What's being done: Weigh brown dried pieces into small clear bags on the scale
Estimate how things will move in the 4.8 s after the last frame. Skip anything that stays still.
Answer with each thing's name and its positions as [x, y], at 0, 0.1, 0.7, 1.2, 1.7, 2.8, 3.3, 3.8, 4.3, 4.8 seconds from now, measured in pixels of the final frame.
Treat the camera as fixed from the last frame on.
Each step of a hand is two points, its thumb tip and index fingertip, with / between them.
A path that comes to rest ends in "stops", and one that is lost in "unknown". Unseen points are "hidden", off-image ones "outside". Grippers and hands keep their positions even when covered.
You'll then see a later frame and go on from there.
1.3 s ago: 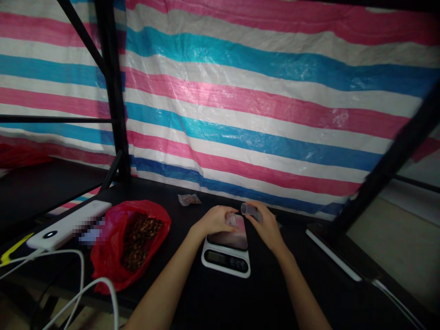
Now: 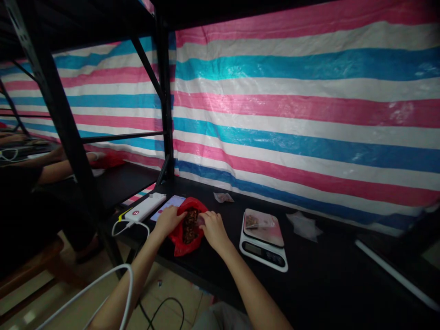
small clear plastic cup: [200, 220] [200, 221] [199, 222] [199, 220] [238, 201] [280, 206] [278, 209] [274, 210] [272, 208] [285, 203]
small clear bag of brown pieces: [257, 223] [257, 223] [257, 223] [257, 223] [257, 223] [264, 213] [261, 217] [260, 218] [260, 219] [266, 217]
left hand: [186, 212]/[181, 211] [184, 212]/[182, 212] [187, 203]/[189, 202] [186, 202]/[188, 201] [211, 202]/[213, 190] [270, 220]/[273, 208] [269, 212]/[273, 209] [269, 213]/[274, 209] [267, 213]/[273, 212] [272, 225]/[268, 203]
right hand: [201, 226]/[199, 216] [200, 227]/[197, 217] [197, 227]/[195, 214] [195, 226]/[196, 215] [237, 206]/[239, 194] [279, 212]/[282, 201] [278, 214]/[278, 205] [275, 215]/[277, 207] [277, 213]/[273, 203] [290, 209]/[292, 200]

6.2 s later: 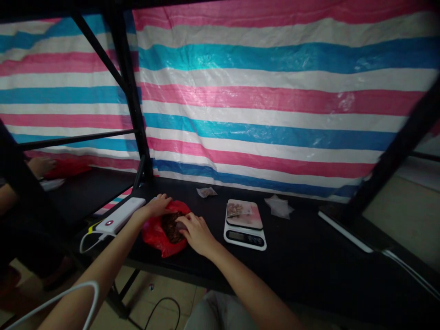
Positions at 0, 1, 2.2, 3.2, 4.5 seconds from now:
small clear plastic cup: [181, 225] [184, 219] [215, 199] [257, 191] [255, 192]
small clear bag of brown pieces: [239, 212] [239, 212] [239, 212] [246, 204] [244, 207]
left hand: [174, 211]/[172, 203] [181, 199]/[181, 202] [187, 193]/[190, 188] [251, 210]/[249, 195] [251, 201]/[249, 192]
right hand: [182, 232]/[175, 221] [184, 226]/[181, 217] [216, 205]/[218, 192] [260, 194]/[261, 188] [260, 194]/[260, 188]

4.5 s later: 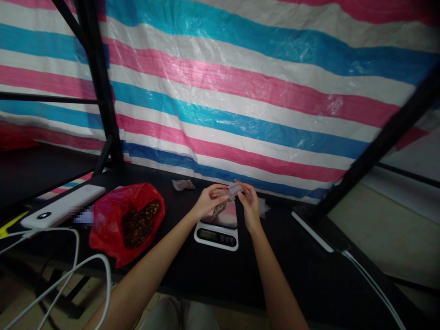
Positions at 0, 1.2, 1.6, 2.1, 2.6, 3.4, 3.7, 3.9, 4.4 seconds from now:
small clear plastic cup: [234, 189] [252, 196] [251, 195] [242, 201] hidden hidden hidden hidden hidden
left hand: [229, 199]/[228, 189] [217, 192]/[219, 185] [216, 194]/[218, 194] [216, 193]/[218, 195] [214, 191]/[216, 192] [221, 198]/[222, 201] [222, 195]/[223, 195] [220, 188]/[220, 192] [219, 187]/[220, 189]
right hand: [239, 192]/[241, 186] [257, 190]/[259, 187] [255, 191]/[258, 191] [241, 202]/[244, 201] [234, 197]/[233, 204] [229, 200]/[228, 197] [230, 197]/[229, 196] [230, 196]/[231, 190] [236, 194]/[242, 182]

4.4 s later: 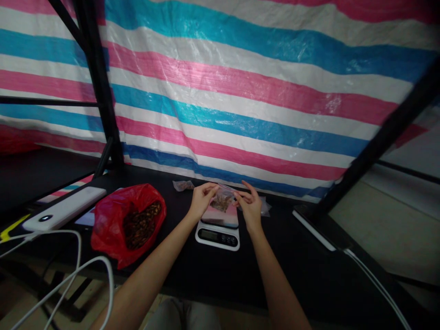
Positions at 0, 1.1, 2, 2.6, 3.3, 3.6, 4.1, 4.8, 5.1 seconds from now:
small clear bag of brown pieces: [223, 200] [224, 204] [224, 205] [224, 207] [225, 206] [225, 209] [225, 210] [228, 213] [228, 213]
left hand: [220, 187]/[221, 189] [221, 191]/[220, 191] [223, 194]/[223, 194] [224, 195]/[224, 196] [224, 195]/[225, 195] [227, 197]/[227, 198] [227, 197]/[227, 199] [227, 201]/[227, 202] [224, 200]/[224, 203]
right hand: [236, 193]/[243, 182] [234, 193]/[244, 188] [232, 195]/[239, 190] stops

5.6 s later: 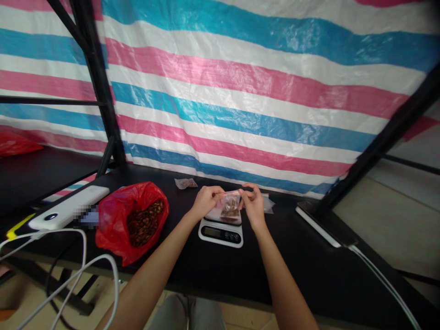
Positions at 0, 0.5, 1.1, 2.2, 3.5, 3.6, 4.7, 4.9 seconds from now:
small clear bag of brown pieces: [231, 206] [232, 204] [232, 209] [231, 210] [231, 212] [230, 213] [228, 217] [229, 218]
left hand: [225, 195]/[225, 199] [227, 193]/[227, 198] [230, 199]/[229, 206] [229, 202]/[228, 203] [227, 196]/[227, 201] [228, 198]/[227, 203] [229, 198]/[224, 207] [229, 202]/[226, 208]
right hand: [239, 191]/[244, 188] [241, 189]/[245, 187] [235, 195]/[237, 199] [232, 197]/[233, 198] [230, 200]/[229, 202] [229, 200]/[227, 203] [227, 205]/[226, 208] [227, 206]/[226, 209]

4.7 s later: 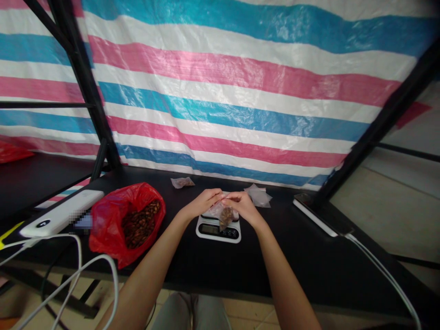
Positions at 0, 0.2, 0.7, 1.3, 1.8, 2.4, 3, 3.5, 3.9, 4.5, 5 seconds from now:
small clear bag of brown pieces: [225, 214] [225, 215] [226, 216] [228, 214] [229, 214] [228, 214] [229, 215] [229, 217] [228, 218] [225, 216] [190, 190]
left hand: [225, 195]/[220, 204] [225, 198]/[223, 205] [223, 200]/[222, 206] [220, 203]/[219, 209] [222, 206]/[221, 200] [221, 205]/[220, 198] [224, 205]/[222, 203] [221, 207]/[219, 205] [221, 208]/[219, 206] [220, 201]/[218, 200] [182, 181]/[181, 176]
right hand: [223, 201]/[222, 205] [223, 203]/[222, 206] [222, 204]/[220, 207] [223, 203]/[222, 204] [224, 202]/[224, 204] [224, 202]/[223, 203] [224, 201]/[222, 203] [222, 202]/[222, 208] [222, 202]/[221, 210] [222, 200]/[219, 203] [243, 190]/[243, 183]

